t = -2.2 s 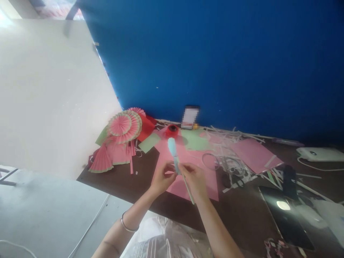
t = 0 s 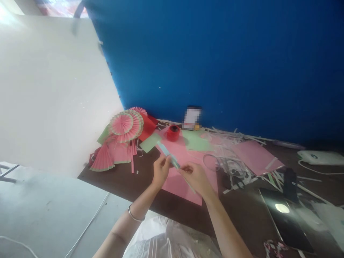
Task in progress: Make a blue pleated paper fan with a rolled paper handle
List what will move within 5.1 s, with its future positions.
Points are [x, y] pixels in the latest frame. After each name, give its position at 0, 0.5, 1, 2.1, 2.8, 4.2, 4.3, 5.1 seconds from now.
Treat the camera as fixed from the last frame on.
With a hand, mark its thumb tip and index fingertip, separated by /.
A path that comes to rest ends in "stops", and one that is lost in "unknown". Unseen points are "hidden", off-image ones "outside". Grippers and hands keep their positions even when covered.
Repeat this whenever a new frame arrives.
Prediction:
blue pleated paper fan: [167, 154] [168, 154] [168, 153] [178, 151] [177, 154] [175, 158] stops
rolled green paper stick: [185, 178] [184, 174] [184, 172] [189, 163] [185, 172] [185, 173] [185, 174] [181, 175]
left hand: [170, 157]/[171, 162] [170, 156]/[171, 162] [175, 160]/[171, 157] [165, 157]/[166, 157] [173, 165]/[175, 165] [171, 168]/[172, 169] [172, 168]/[172, 170] [169, 167]/[170, 172]
right hand: [178, 169]/[180, 171] [177, 167]/[181, 169] [179, 167]/[180, 169] [195, 171]/[191, 166] [185, 174]/[184, 175] [189, 176]/[186, 177] [188, 177]/[185, 178] [182, 177]/[180, 176]

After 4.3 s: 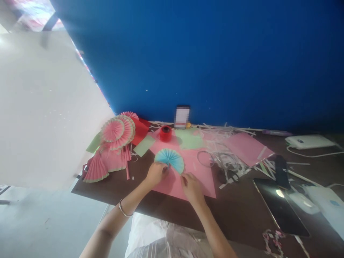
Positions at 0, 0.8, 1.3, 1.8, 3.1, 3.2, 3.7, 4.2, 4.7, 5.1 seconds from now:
blue pleated paper fan: [169, 159] [168, 159] [170, 160] [171, 159] [151, 148] [149, 147] [147, 148] [145, 148] [145, 150] [121, 153]
rolled green paper stick: [180, 173] [177, 176] [181, 175] [182, 173] [161, 160] [159, 161] [137, 164] [135, 162] [132, 161] [112, 165]
left hand: [167, 170]/[168, 171] [164, 169]/[166, 173] [169, 169]/[169, 162] [171, 168]/[173, 166] [149, 153]/[151, 156] [146, 150]/[148, 154] [141, 148]/[144, 151] [140, 161]/[137, 155] [131, 163]/[132, 162] [111, 171]/[114, 168]
right hand: [183, 176]/[181, 178] [177, 177]/[176, 176] [184, 176]/[182, 173] [183, 173]/[182, 175] [196, 178]/[195, 173] [196, 178]/[194, 173] [195, 179]/[193, 174] [196, 178]/[194, 174] [196, 179]/[194, 174] [174, 169]/[170, 166]

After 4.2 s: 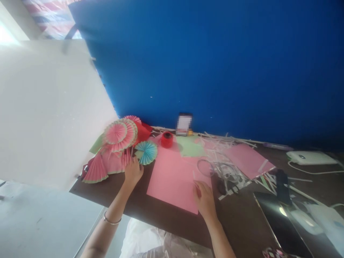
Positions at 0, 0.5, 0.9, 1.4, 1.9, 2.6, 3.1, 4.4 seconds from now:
blue pleated paper fan: [146, 153] [146, 154] [122, 155] [123, 155] [143, 147] [149, 150] stops
rolled green paper stick: [135, 166] [133, 164] [112, 167] [113, 172] [134, 159] [142, 164] [140, 166] [140, 166]
light green paper strip: [145, 150] [145, 150] [145, 150] [143, 150] [175, 173] [182, 170] [174, 175] [174, 171]
left hand: [140, 165]/[138, 159] [130, 167]/[132, 165] [111, 173]/[114, 170] [113, 175]/[118, 175] [139, 163]/[142, 163] [144, 165]/[146, 162] [150, 180]/[155, 175] [166, 167]/[163, 169]
right hand: [195, 187]/[193, 182] [195, 187]/[193, 183] [173, 175]/[169, 172] [141, 158]/[142, 152] [186, 175]/[176, 171] [186, 183]/[183, 178] [190, 190]/[178, 181] [184, 171]/[186, 178]

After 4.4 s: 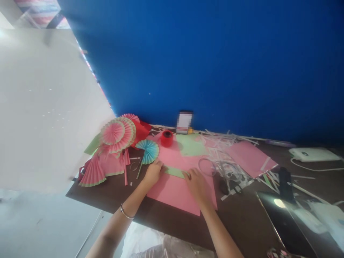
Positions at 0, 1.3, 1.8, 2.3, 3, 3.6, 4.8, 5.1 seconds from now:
left hand: [166, 167]/[163, 169] [164, 167]/[163, 170] [163, 167]/[163, 170] [164, 168]/[166, 166] [165, 176]/[169, 172] [168, 181]/[172, 173] [173, 184]/[175, 173] [173, 185]/[177, 173]
right hand: [185, 172]/[188, 178] [184, 170]/[187, 174] [184, 170]/[187, 174] [185, 175]/[180, 168] [175, 180]/[168, 173] [177, 181]/[172, 174] [189, 174]/[191, 176] [189, 174]/[191, 176]

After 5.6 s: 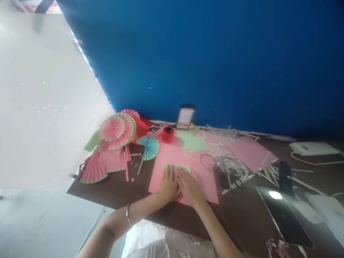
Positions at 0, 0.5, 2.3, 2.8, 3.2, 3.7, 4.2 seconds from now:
left hand: [181, 185]/[179, 170] [180, 185]/[172, 168] [157, 162]/[161, 164] [158, 163]/[162, 161] [167, 170]/[171, 162] [174, 176]/[174, 163] [172, 175]/[171, 162]
right hand: [181, 178]/[178, 170] [191, 181]/[190, 171] [184, 164]/[184, 168] [184, 163]/[184, 167] [184, 163]/[184, 166] [185, 165]/[184, 163] [181, 176]/[178, 166]

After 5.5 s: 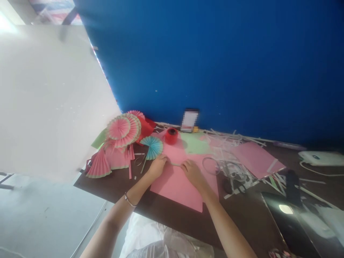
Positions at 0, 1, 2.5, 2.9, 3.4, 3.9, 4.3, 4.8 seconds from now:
light green paper strip: [175, 164] [175, 164] [177, 173] [177, 171] [174, 168] stops
left hand: [166, 162]/[169, 163] [167, 161]/[169, 160] [178, 173]/[177, 172] [177, 169]/[174, 172] [175, 165]/[173, 168] [173, 163]/[169, 164] [173, 162]/[169, 165] [170, 160]/[167, 166]
right hand: [182, 166]/[180, 168] [183, 165]/[183, 166] [179, 172]/[178, 177] [179, 171]/[178, 175] [178, 173]/[176, 170] [176, 172]/[174, 176] [175, 172]/[174, 178] [178, 175]/[176, 179]

